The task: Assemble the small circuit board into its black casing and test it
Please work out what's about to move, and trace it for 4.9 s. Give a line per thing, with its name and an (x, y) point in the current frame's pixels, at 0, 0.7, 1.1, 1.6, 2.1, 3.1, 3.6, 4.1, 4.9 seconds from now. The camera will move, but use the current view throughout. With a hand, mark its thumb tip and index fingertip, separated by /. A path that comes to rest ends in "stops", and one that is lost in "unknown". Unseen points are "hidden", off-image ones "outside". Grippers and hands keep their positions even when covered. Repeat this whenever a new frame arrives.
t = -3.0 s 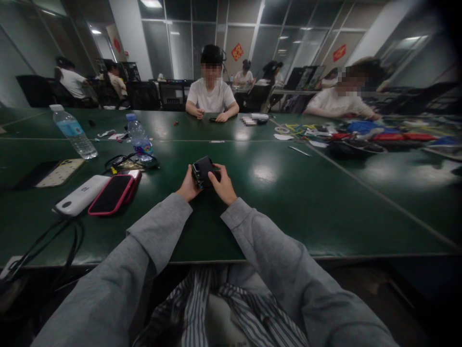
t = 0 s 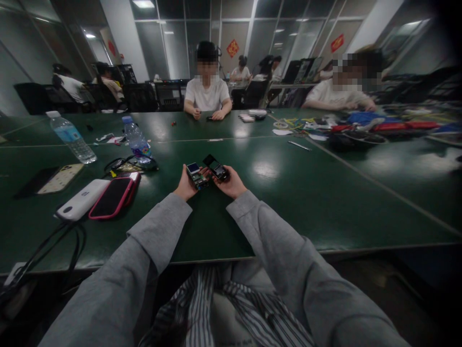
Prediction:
small green circuit board with display: (196, 175) (197, 176) (197, 176) (196, 175) (195, 177) (208, 170) (201, 173) stops
black casing: (216, 168) (214, 170) (209, 171) (206, 169) (204, 172) (211, 171) (203, 173) (206, 167) (220, 166)
left hand: (185, 165)/(202, 166) (186, 165)/(202, 166) (186, 165)/(201, 166) (187, 164)/(203, 165) (188, 163)/(204, 164) (195, 161)/(206, 167) (193, 163)/(209, 165) (190, 163)/(206, 166) (187, 163)/(202, 164)
right hand: (222, 164)/(220, 167) (220, 167)/(220, 168) (213, 169)/(214, 170) (209, 172)/(211, 166) (206, 176)/(208, 164) (215, 167)/(215, 169) (201, 184)/(202, 166) (207, 175)/(210, 160) (228, 163)/(224, 167)

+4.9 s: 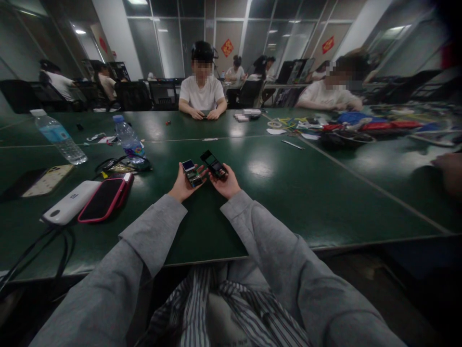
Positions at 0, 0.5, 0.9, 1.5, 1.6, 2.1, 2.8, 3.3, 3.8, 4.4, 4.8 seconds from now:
small green circuit board with display: (193, 173) (192, 173) (192, 173) (195, 174) (195, 174) (198, 169) (200, 166) (201, 169) (201, 169) (209, 166) (207, 166)
black casing: (214, 166) (213, 166) (212, 166) (208, 169) (205, 169) (209, 169) (212, 172) (211, 168) stops
left hand: (181, 163)/(196, 163) (181, 162)/(196, 165) (181, 162)/(197, 165) (185, 163)/(199, 166) (186, 163)/(199, 167) (186, 158)/(201, 164) (202, 168)/(201, 165) (202, 169)/(198, 167) (202, 170)/(198, 167) (200, 167)/(196, 165) (201, 165)/(198, 162)
right hand: (222, 162)/(218, 167) (221, 165)/(219, 168) (221, 165)/(218, 167) (215, 165)/(214, 167) (213, 165)/(212, 165) (213, 166)/(213, 167) (217, 167)/(214, 167) (218, 166)/(216, 167) (215, 166)/(213, 168) (218, 167)/(211, 168) (217, 168)/(204, 170)

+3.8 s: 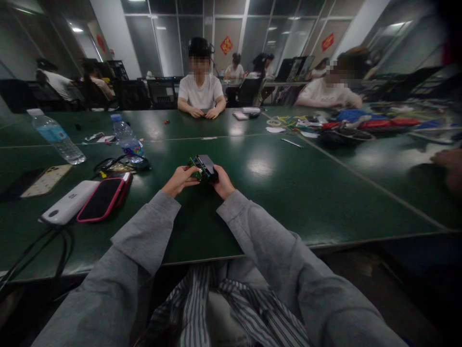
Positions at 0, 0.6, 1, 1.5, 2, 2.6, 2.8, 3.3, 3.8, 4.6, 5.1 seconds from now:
small green circuit board with display: (200, 168) (207, 165) (206, 165) (202, 167) (201, 167) (195, 170) (193, 171) (188, 174) stops
black casing: (208, 168) (209, 167) (207, 167) (202, 169) (201, 168) (193, 175) (191, 177) (192, 172) (214, 167) (208, 168) (193, 171)
left hand: (200, 168)/(197, 166) (199, 166)/(195, 164) (199, 164)/(197, 161) (195, 164)/(191, 165) (195, 164)/(191, 162) (185, 161)/(196, 166) (179, 160)/(194, 166) (181, 163)/(196, 166) stops
right hand: (214, 165)/(212, 167) (217, 166)/(209, 167) (216, 167)/(203, 169) (215, 163)/(200, 168) (206, 165)/(204, 168) (195, 187)/(193, 170) (189, 189)/(189, 172) (193, 182)/(193, 167) (220, 165)/(217, 165) (215, 166)/(213, 167) (194, 180)/(195, 166)

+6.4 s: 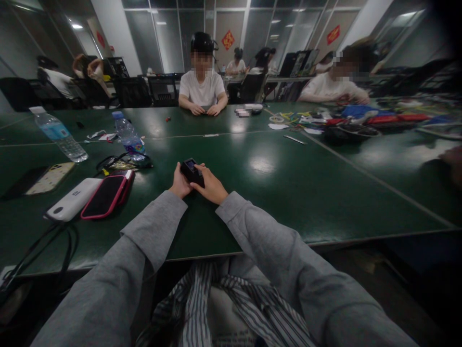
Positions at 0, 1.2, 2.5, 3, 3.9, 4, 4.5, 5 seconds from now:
small green circuit board with display: (191, 171) (187, 179) (186, 178) stops
black casing: (192, 172) (212, 167) (214, 169) (214, 171) (206, 166) (202, 168) (191, 172) (188, 177)
left hand: (181, 162)/(199, 161) (179, 170)/(192, 168) (179, 169)/(192, 168) (179, 169)/(193, 169) (177, 169)/(194, 168) stops
right hand: (192, 184)/(194, 166) (213, 175)/(216, 161) (214, 177)/(217, 164) (213, 174)/(216, 163) (209, 174)/(212, 159) (205, 176)/(207, 162) (195, 181)/(195, 166) (191, 189)/(190, 171)

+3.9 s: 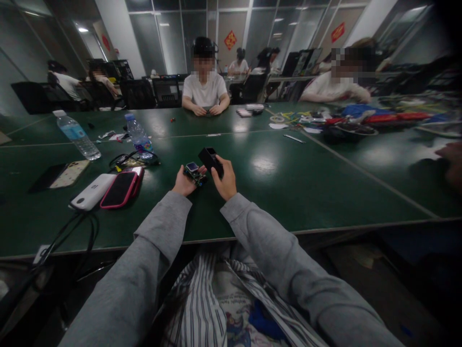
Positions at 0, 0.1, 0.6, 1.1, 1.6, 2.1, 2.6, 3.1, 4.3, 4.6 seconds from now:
black casing: (211, 162) (207, 163) (197, 167) (194, 172) (197, 171) (197, 171) (197, 171) (196, 171) (221, 155) (219, 164)
right hand: (213, 168)/(215, 156) (209, 170)/(211, 158) (201, 175)/(200, 162) (197, 183)/(196, 167) (197, 181)/(203, 162) (198, 181)/(201, 164) (197, 181)/(200, 165) (197, 181)/(201, 165) (221, 163)/(228, 148) (219, 171)/(222, 158)

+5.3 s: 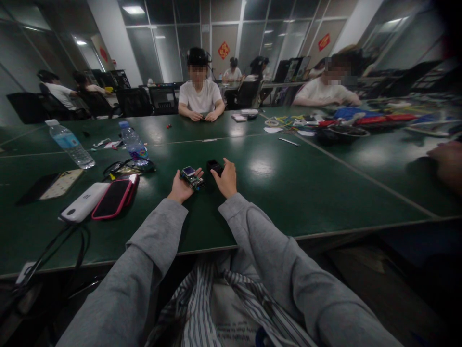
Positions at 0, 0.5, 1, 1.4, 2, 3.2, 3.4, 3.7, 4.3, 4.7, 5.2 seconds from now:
black casing: (215, 170) (212, 164) (195, 172) (195, 171) (191, 176) (192, 178) (192, 178) (192, 177) stops
right hand: (214, 170)/(223, 159) (212, 169)/(217, 157) (197, 180)/(201, 166) (196, 180)/(199, 166) (193, 185)/(195, 170) (191, 187)/(197, 169) (193, 188)/(197, 169) (195, 188)/(197, 169) (195, 187)/(199, 167) (194, 187)/(200, 165) (196, 188)/(197, 169)

